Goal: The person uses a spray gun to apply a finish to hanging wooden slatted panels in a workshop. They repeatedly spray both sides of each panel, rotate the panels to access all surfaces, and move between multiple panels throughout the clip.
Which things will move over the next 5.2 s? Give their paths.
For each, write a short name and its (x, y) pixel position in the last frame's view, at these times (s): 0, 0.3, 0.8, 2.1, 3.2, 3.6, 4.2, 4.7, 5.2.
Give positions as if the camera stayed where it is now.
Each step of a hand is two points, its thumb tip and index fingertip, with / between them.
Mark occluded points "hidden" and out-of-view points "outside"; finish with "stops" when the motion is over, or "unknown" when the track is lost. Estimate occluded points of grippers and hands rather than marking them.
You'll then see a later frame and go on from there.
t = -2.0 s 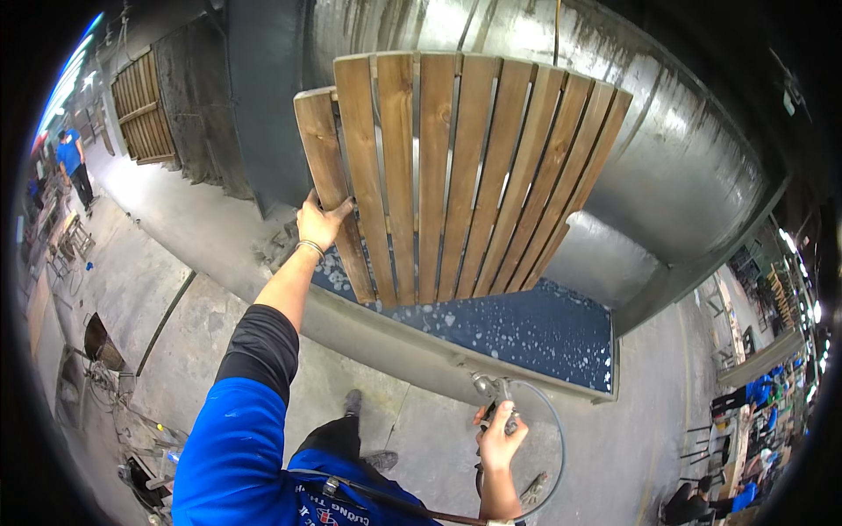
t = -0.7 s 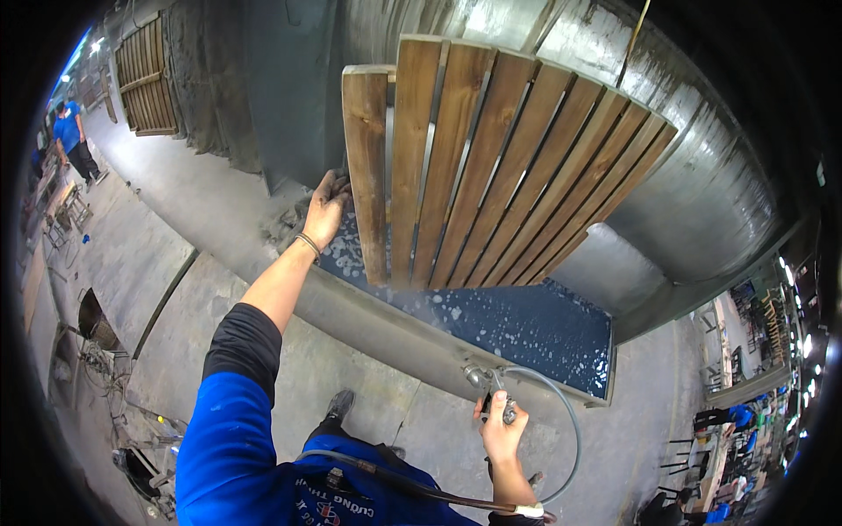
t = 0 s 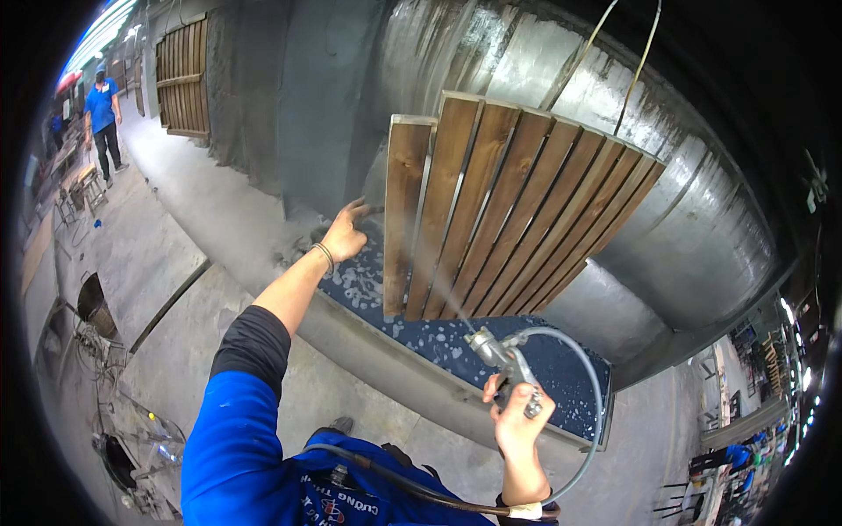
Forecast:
wooden slatted panel: (500, 217) (502, 214) (486, 210) (487, 203) (430, 160) (429, 155) (434, 164) (420, 146) (416, 142)
metal spray gun with hose: (508, 364) (471, 381) (545, 433) (626, 452) (517, 389) (555, 355) (478, 361) (481, 234) (414, 161)
left hand: (356, 236)/(371, 206) (362, 236)/(374, 209) (332, 239)/(344, 208) (530, 295)/(536, 293) (336, 151)/(325, 136) (329, 136)/(330, 134) (315, 111)/(323, 119) (337, 97)/(340, 102) (337, 106)/(337, 112)
right hand: (523, 383)/(504, 355) (473, 381)/(462, 395) (548, 444)/(524, 448) (644, 482)/(621, 449) (529, 395)/(497, 399) (563, 372)/(534, 365) (486, 367)/(468, 364) (502, 225)/(471, 263) (419, 145)/(414, 188)

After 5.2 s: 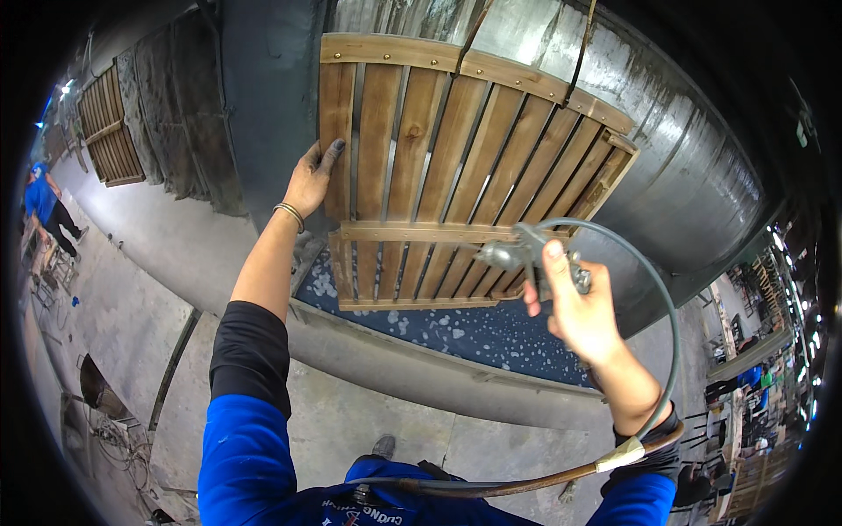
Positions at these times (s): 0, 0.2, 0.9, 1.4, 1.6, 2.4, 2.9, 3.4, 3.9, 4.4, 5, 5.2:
wooden slatted panel: (454, 178) (457, 178) (402, 180) (393, 172) (400, 172) (397, 170) (401, 169) (412, 178) (377, 151) (363, 131) (358, 113) (365, 116)
metal spray gun with hose: (533, 259) (613, 266) (614, 407) (575, 455) (574, 460) (561, 475) (560, 450) (505, 449) (492, 452) (471, 413) (472, 356) (439, 347)
left hand: (340, 144)/(335, 148) (333, 138)/(324, 137) (269, 252)/(249, 213) (283, 265)/(251, 249) (288, 261)/(262, 248) (290, 260)/(266, 245) (286, 244)/(270, 237) (304, 250)/(288, 244) (302, 248)/(292, 247) (294, 234)/(293, 230) (286, 219)/(287, 213) (288, 223)/(291, 218)
right hand: (545, 243)/(532, 292) (623, 247)/(611, 289) (637, 408)/(606, 426) (599, 451)/(571, 464) (598, 457)/(568, 467) (584, 473)/(550, 486) (582, 444)/(555, 457) (526, 457)/(500, 463) (508, 476)/(480, 450) (490, 435)/(456, 411) (483, 384)/(459, 352) (459, 370)/(426, 347)

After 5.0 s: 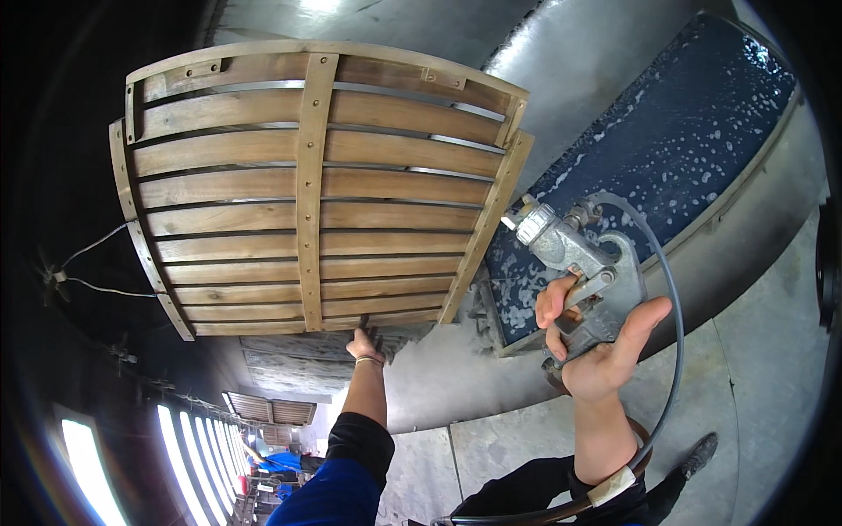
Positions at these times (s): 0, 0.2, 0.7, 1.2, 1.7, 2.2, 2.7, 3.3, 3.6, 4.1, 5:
wooden slatted panel: (296, 204) (299, 199) (315, 225) (377, 224) (390, 244) (356, 276) (342, 265) (344, 257) (334, 247) (323, 243) (333, 249)
metal spray gun with hose: (581, 270) (522, 312) (454, 404) (583, 478) (537, 429) (426, 403) (477, 348) (501, 297) (380, 319) (393, 365) (373, 388)
left hand: (360, 322)/(363, 315) (360, 323)/(365, 316) (371, 329)/(374, 325) (360, 351)/(356, 353) (341, 350)/(339, 350) (337, 358)/(334, 365) (338, 360)/(335, 370) (337, 363)/(334, 373) (338, 360)/(334, 369) (336, 358)/(332, 367) (347, 375)/(341, 366)
right hand: (664, 302)/(558, 286) (593, 319)/(515, 326) (458, 415)/(462, 428) (575, 486)/(571, 499) (538, 440)/(527, 472) (417, 405)/(430, 416) (469, 344)/(485, 377) (497, 291)/(512, 343) (348, 339)/(410, 376) (378, 370)/(411, 405) (354, 395)/(392, 377)

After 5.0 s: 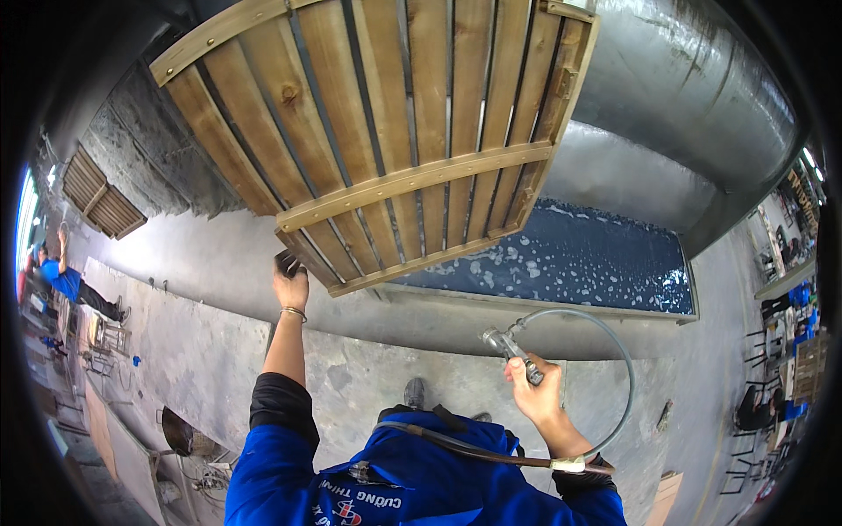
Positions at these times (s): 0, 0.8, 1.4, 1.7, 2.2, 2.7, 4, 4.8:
wooden slatted panel: (388, 131) (398, 134) (397, 130) (399, 122) (385, 122) (365, 115) (357, 125) (348, 129)
metal spray gun with hose: (510, 352) (463, 350) (476, 332) (483, 311) (494, 290) (476, 230) (580, 228) (580, 239)
left hand: (299, 268)/(293, 252) (296, 291)/(299, 259) (305, 297)/(306, 271) (304, 291)/(303, 265) (289, 283)/(285, 256) (273, 270)/(266, 244) (261, 260)/(254, 236) (262, 258)/(244, 235)
right hand: (506, 357)/(514, 345) (456, 375)/(464, 346) (496, 463)/(506, 298) (485, 394)/(505, 292) (487, 349)/(508, 263) (469, 296)/(498, 212) (572, 240)/(585, 212) (579, 239)/(584, 241)

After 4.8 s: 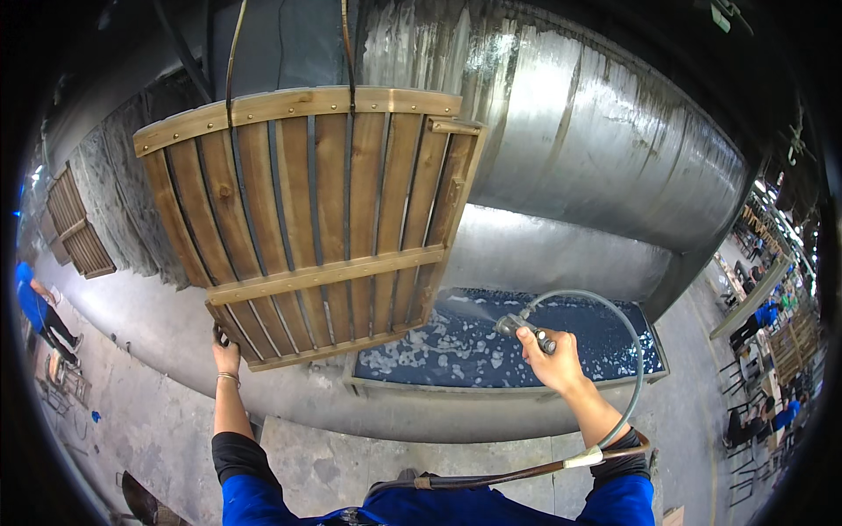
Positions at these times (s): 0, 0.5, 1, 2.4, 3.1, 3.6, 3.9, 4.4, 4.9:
wooden slatted panel: (316, 230) (309, 230) (309, 227) (281, 225) (269, 256) (295, 248) (277, 246) (239, 206) (239, 206)
metal spray gun with hose: (522, 330) (577, 310) (482, 371) (446, 331) (559, 394) (578, 393) (578, 401) (578, 359) (475, 438)
left hand: (232, 344)/(216, 319) (229, 342)/(216, 322) (235, 347)/(222, 327) (244, 376)/(231, 355) (313, 436)/(302, 410) (380, 404)/(374, 374) (392, 390)/(385, 370) (390, 392)/(382, 399) (397, 375)/(398, 389)
right hand: (520, 330)/(527, 330) (583, 332)/(570, 322) (489, 388)/(486, 376) (533, 400)/(454, 309) (640, 459)/(551, 386) (610, 400)/(582, 407) (591, 408)/(594, 414) (621, 374)/(575, 382) (482, 435)/(487, 441)

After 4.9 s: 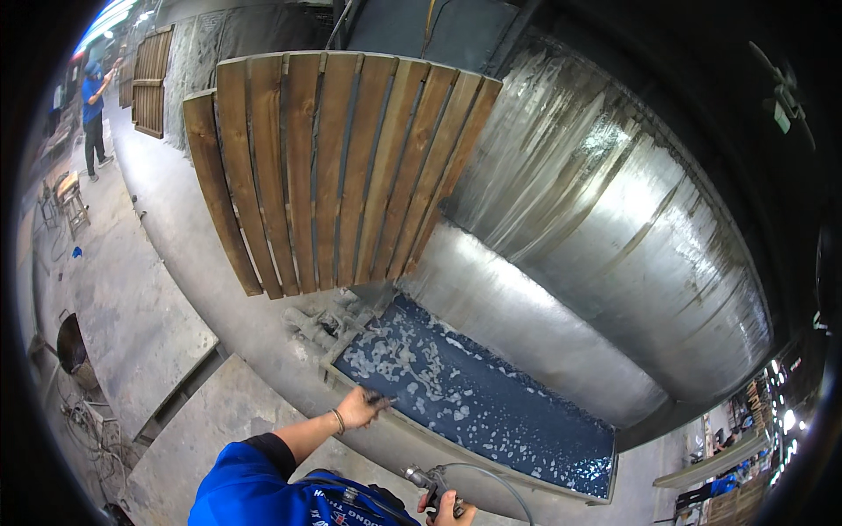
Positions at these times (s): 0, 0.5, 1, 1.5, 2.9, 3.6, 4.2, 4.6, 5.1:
wooden slatted panel: (331, 178) (331, 178) (337, 179) (322, 184) (332, 130) (287, 138) (294, 130) stops
metal spray gun with hose: (433, 489) (444, 474) (494, 429) (504, 428) (471, 383) (461, 377) (513, 227) (457, 280) hidden
left hand: (390, 400)/(383, 411) (382, 383)/(375, 380) (482, 194)/(493, 155) (396, 352)/(414, 330) (380, 175)/(400, 153) (342, 241)/(353, 218) (274, 428)/(265, 430) (292, 413)/(284, 417) (302, 394)/(295, 398)
right hand: (441, 490)/(441, 496) (451, 474)/(443, 483) (506, 428)/(491, 440) (515, 422)/(507, 436) (486, 381)/(467, 397) (478, 372)/(463, 388) (545, 237)/(499, 248) (498, 274)/(454, 305) (431, 363)/(409, 392)

